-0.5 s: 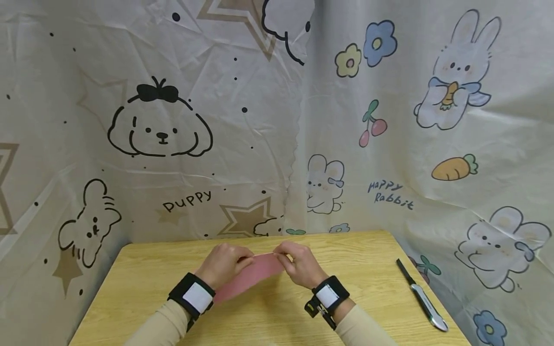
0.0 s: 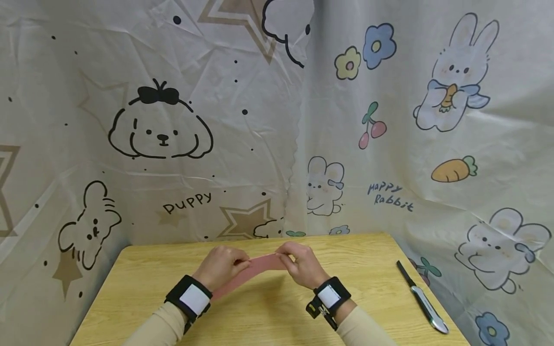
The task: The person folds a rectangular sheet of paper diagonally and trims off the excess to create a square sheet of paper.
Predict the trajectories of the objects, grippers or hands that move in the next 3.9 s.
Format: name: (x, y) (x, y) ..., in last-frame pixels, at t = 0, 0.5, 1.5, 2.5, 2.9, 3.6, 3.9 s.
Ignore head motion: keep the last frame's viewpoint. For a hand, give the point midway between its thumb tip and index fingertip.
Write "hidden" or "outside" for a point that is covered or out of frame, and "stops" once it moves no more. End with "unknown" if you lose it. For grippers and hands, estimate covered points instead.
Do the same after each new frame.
pink sheet of paper: (245, 273) (244, 273) (253, 266) stops
left hand: (247, 261) (242, 263) (233, 265) (220, 269) (219, 264) (232, 261) (233, 261)
right hand: (271, 252) (271, 253) (275, 250) (282, 248) (280, 248) (258, 254) (255, 255)

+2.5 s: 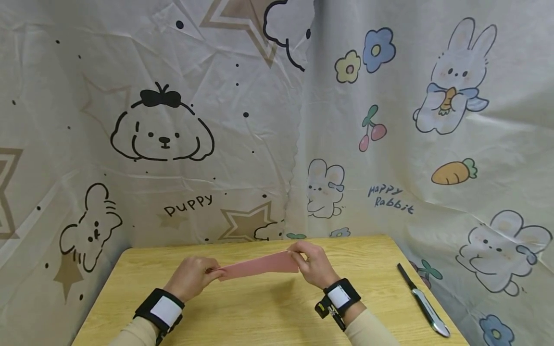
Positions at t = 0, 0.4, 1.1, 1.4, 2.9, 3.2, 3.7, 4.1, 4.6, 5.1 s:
left hand: (220, 271) (219, 266) (233, 263) (234, 263) (248, 263) stops
right hand: (282, 250) (281, 250) (259, 256) (256, 257) (254, 260) (263, 258) (261, 259) (266, 260) (270, 258) (275, 256)

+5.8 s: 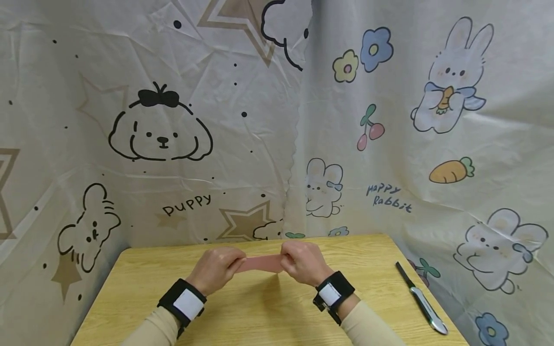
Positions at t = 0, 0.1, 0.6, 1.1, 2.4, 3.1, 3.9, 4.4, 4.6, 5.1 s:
pink sheet of paper: (261, 263) (260, 262) (258, 261) (256, 261) (255, 267) (251, 265) (250, 262) (250, 257) (256, 263) (257, 264)
left hand: (241, 257) (239, 256) (235, 256) (237, 256) (239, 260) (229, 260) (218, 257) (229, 249) (252, 255) (245, 257)
right hand: (279, 254) (280, 253) (284, 251) (266, 249) (259, 259) (262, 257) (267, 257) (266, 255) (261, 258) (270, 258)

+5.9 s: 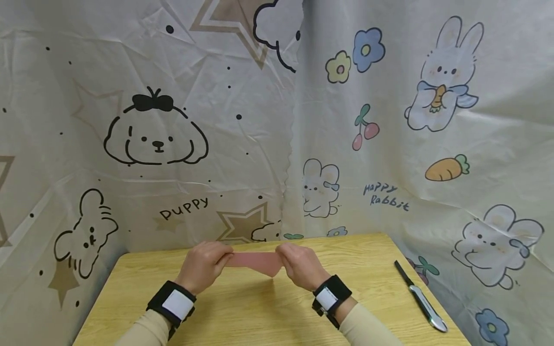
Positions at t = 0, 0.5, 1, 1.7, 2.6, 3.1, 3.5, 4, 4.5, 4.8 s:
pink sheet of paper: (254, 260) (250, 249) (250, 244) (260, 264) (263, 283) (264, 291) stops
left hand: (230, 250) (218, 233) (237, 248) (246, 263) (253, 286) (252, 300) (255, 299) (266, 307) stops
right hand: (273, 251) (276, 244) (279, 243) (269, 260) (268, 288) (268, 298) (268, 298) (268, 298) (294, 278) (342, 265)

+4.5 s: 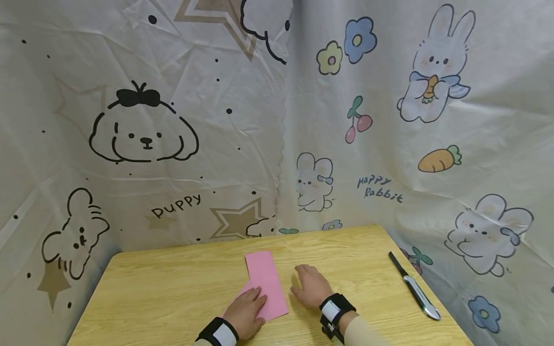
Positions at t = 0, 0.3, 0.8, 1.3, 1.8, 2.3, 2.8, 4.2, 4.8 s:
pink sheet of paper: (262, 284) (262, 284) (262, 284) (262, 284) (262, 284) (262, 284) (262, 284) (251, 282) (241, 277)
utility knife: (415, 287) (415, 287) (415, 287) (412, 283) (412, 284) (404, 281) (369, 272) (305, 283) (300, 292)
left hand: (260, 303) (261, 304) (260, 304) (260, 303) (259, 304) (259, 303) (259, 303) (258, 302) (250, 297)
right hand: (289, 272) (337, 259) (385, 266) (393, 278) (402, 284) (393, 282) (362, 271) (300, 281) (293, 288)

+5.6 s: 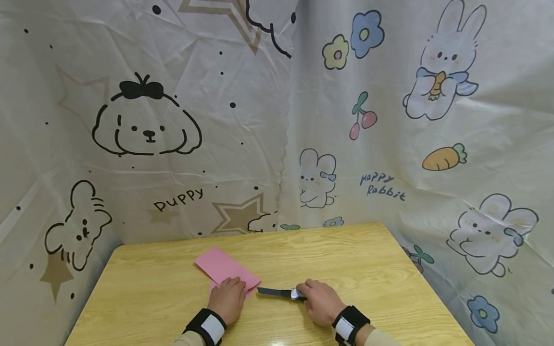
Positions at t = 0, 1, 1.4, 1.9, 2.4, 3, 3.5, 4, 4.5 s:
utility knife: (301, 295) (291, 294) (289, 293) (286, 293) (290, 292) (292, 292) (288, 291) (293, 291) (284, 289)
right hand: (294, 290) (284, 291) (283, 290) (280, 289) (282, 288) (286, 287) (281, 287) (286, 285) (278, 285)

